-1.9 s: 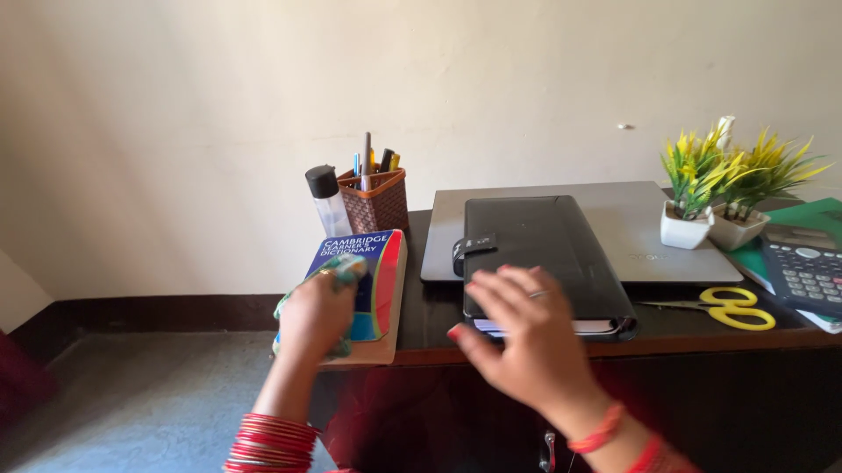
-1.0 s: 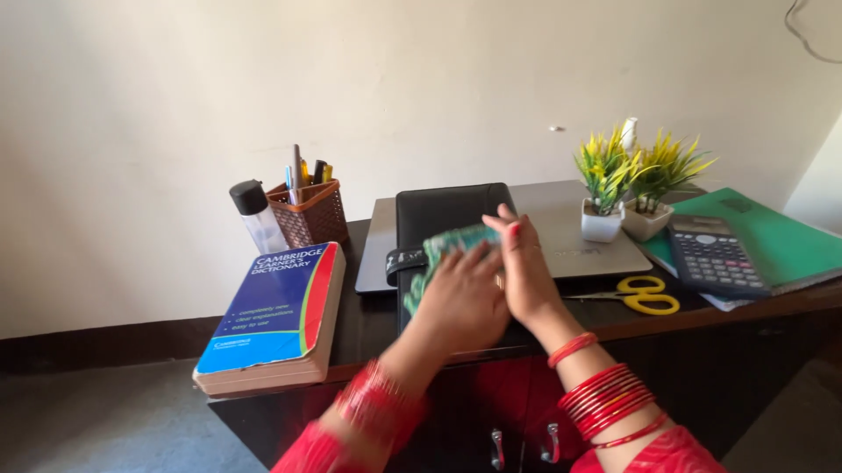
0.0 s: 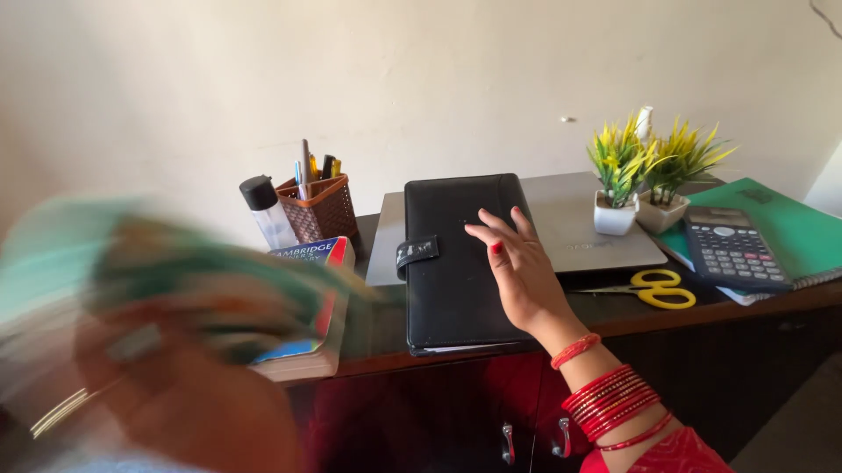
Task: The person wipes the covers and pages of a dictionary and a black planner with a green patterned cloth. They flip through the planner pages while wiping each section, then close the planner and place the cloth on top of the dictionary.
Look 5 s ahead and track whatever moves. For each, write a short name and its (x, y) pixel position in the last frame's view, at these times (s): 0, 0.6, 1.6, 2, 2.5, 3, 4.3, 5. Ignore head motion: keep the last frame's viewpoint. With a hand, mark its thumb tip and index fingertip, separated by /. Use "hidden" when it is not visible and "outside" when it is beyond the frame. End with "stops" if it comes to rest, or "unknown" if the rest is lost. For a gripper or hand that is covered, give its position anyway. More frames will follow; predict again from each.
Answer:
green patterned cloth: (184, 269) (459, 224) (372, 269) (353, 307) (314, 291) (285, 276) stops
black ring-binder planner: (471, 263) (471, 263) (471, 263) (471, 263) (471, 263) (466, 259) (439, 261) (498, 288)
left hand: (217, 318)/(177, 317) (432, 194)/(425, 175) (371, 178)/(341, 201) (356, 241)/(375, 236) (353, 260)/(332, 247) (436, 254)/(415, 247) (507, 314)/(474, 248) (420, 340)/(375, 299)
right hand: (497, 245)/(468, 229) (447, 276)/(463, 247) (454, 267)/(467, 236) (461, 262)/(470, 232) (461, 267)/(470, 237) (466, 266)/(471, 239) (522, 237)/(505, 228) (701, 254)/(651, 218)

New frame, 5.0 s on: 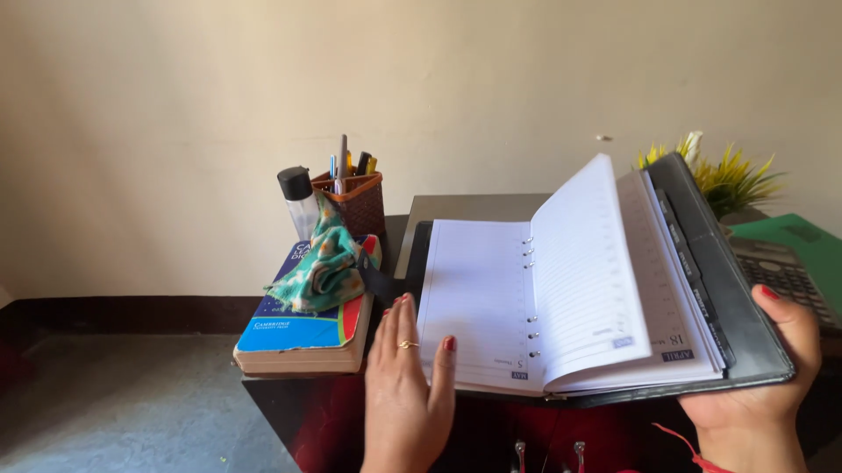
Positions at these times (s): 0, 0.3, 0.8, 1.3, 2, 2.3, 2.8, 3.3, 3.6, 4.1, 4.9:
black ring-binder planner: (559, 302) (555, 300) (541, 301) (501, 299) (554, 319) (559, 323) (569, 343) (595, 287) (550, 255) (502, 257) (513, 256)
left hand: (455, 346)/(412, 299) (465, 355)/(415, 309) (516, 339)/(492, 277) (401, 338)/(403, 307) (419, 382)/(370, 348) (415, 382)/(374, 357) (473, 432)/(457, 406) (459, 384)/(463, 355) (429, 356)/(430, 289) (461, 404)/(468, 388) (455, 196)/(397, 185)
right hand: (765, 288)/(709, 246) (717, 290)/(667, 256) (652, 304)/(631, 255) (555, 301)/(559, 243) (828, 327)/(746, 288) unknown

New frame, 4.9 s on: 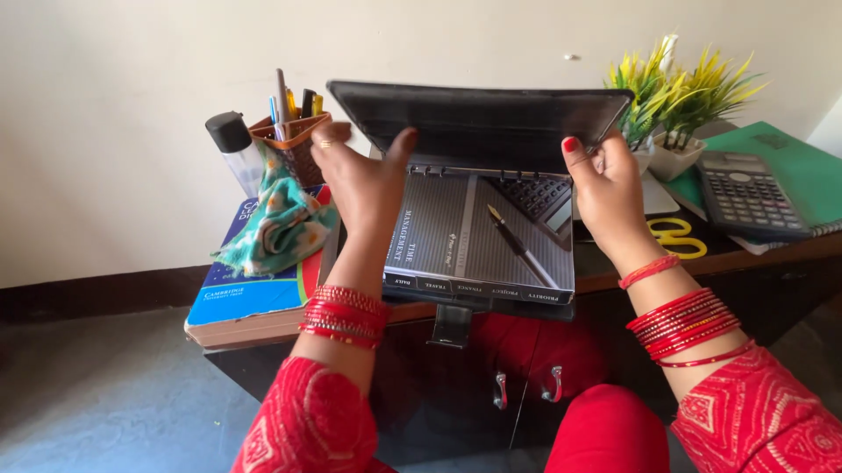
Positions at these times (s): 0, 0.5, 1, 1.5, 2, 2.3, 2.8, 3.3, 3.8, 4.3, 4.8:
green patterned cloth: (276, 226) (276, 226) (276, 226) (276, 226) (276, 226) (276, 226) (276, 226) (237, 207) (422, 140) (496, 177) (434, 200)
black ring-binder planner: (480, 197) (477, 195) (429, 219) (421, 247) (419, 246) (425, 245) (425, 249) (430, 248) (438, 239) (432, 230) (430, 229)
left hand: (412, 136)/(344, 128) (412, 130)/(378, 125) (345, 167)/(277, 91) (274, 262)/(235, 227) (291, 260)/(255, 223) (332, 259)/(329, 270) (267, 289)/(262, 270) (248, 273)/(239, 240) (413, 203)/(421, 206) (520, 221)/(513, 216) (415, 234)/(409, 231)
right hand: (572, 146)/(580, 128) (462, 335)/(499, 236) (564, 284)/(516, 240) (603, 228)/(560, 185) (595, 232)/(572, 188) (620, 202)/(605, 172) (431, 378)/(446, 254) (442, 371)/(430, 285) (452, 358)/(436, 276) (499, 339)/(504, 278) (495, 336)/(501, 273)

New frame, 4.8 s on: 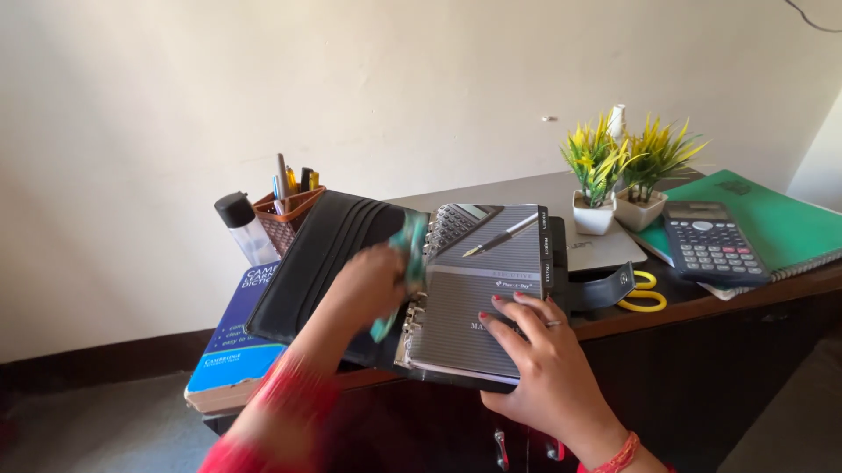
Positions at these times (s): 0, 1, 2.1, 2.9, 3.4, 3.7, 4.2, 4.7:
green patterned cloth: (405, 260) (400, 241) (328, 293) (382, 380) (404, 371) (427, 389) (497, 383) (486, 244)
left hand: (405, 287)/(401, 284) (382, 273)/(392, 254) (343, 336)/(344, 315) (418, 393)/(410, 374) (449, 390)/(457, 383) (471, 420)/(469, 403) (474, 333)/(479, 295) (507, 258)/(509, 207)
right hand: (483, 384)/(482, 322) (477, 385)/(478, 322) (482, 380)/(481, 317) (483, 380)/(479, 316) (489, 377)/(477, 316) (482, 375)/(476, 316) (495, 347)/(484, 312) (485, 381)/(491, 316)

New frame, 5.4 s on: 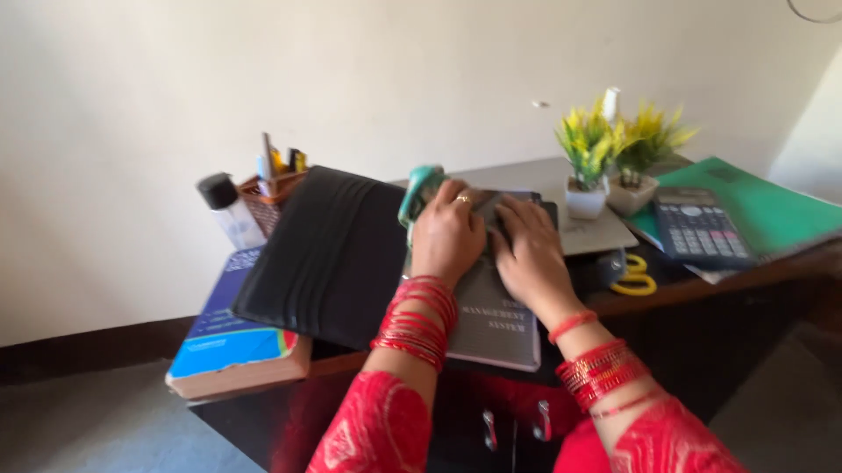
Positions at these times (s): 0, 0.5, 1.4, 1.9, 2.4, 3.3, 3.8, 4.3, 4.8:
green patterned cloth: (426, 192) (472, 187) (471, 221) (471, 221) (471, 221) (514, 268) (451, 280) (573, 383) (548, 329)
left hand: (472, 211)/(476, 193) (492, 206)/(507, 192) unknown
right hand: (490, 226)/(498, 203) (502, 218)/(503, 198) (487, 228)/(497, 209) (489, 227)/(498, 208) (490, 228)/(500, 207) (541, 225)/(538, 210) (547, 221)/(542, 208) (538, 224)/(533, 218) (540, 233)/(529, 221)

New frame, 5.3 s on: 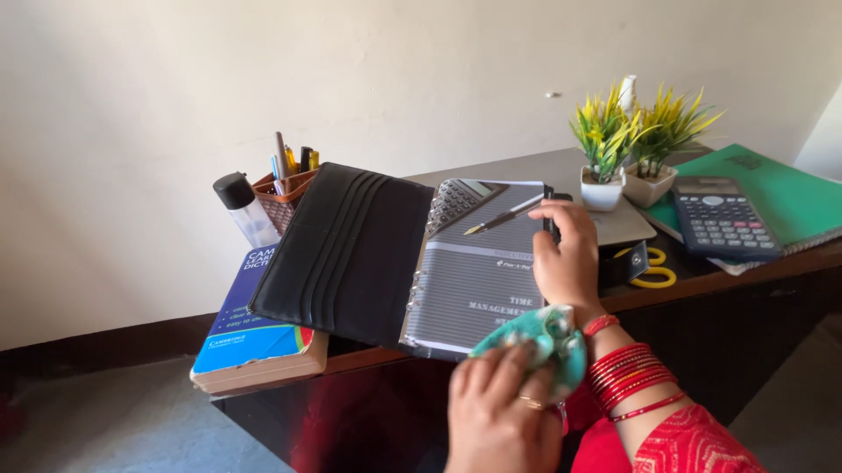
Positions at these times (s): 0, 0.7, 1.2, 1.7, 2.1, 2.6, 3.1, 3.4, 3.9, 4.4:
green patterned cloth: (542, 344) (432, 291) (433, 222) (347, 320) (430, 310) (489, 385) (498, 391) (507, 400) (516, 404) (508, 388)
left hand: (538, 395)/(548, 368) (449, 346)/(448, 315) (452, 266)/(440, 236) (344, 311)/(335, 336) (434, 334)/(430, 296) (502, 396)/(469, 311) (505, 399)/(483, 311) (517, 408)/(495, 315) (527, 408)/(518, 319) (524, 396)/(522, 336)
right hand: (549, 233)/(532, 218) (538, 232)/(524, 216) (548, 232)/(518, 224) (523, 226)/(523, 220) (524, 226)/(521, 220) (525, 226)/(520, 221) (524, 226)/(516, 220) stops

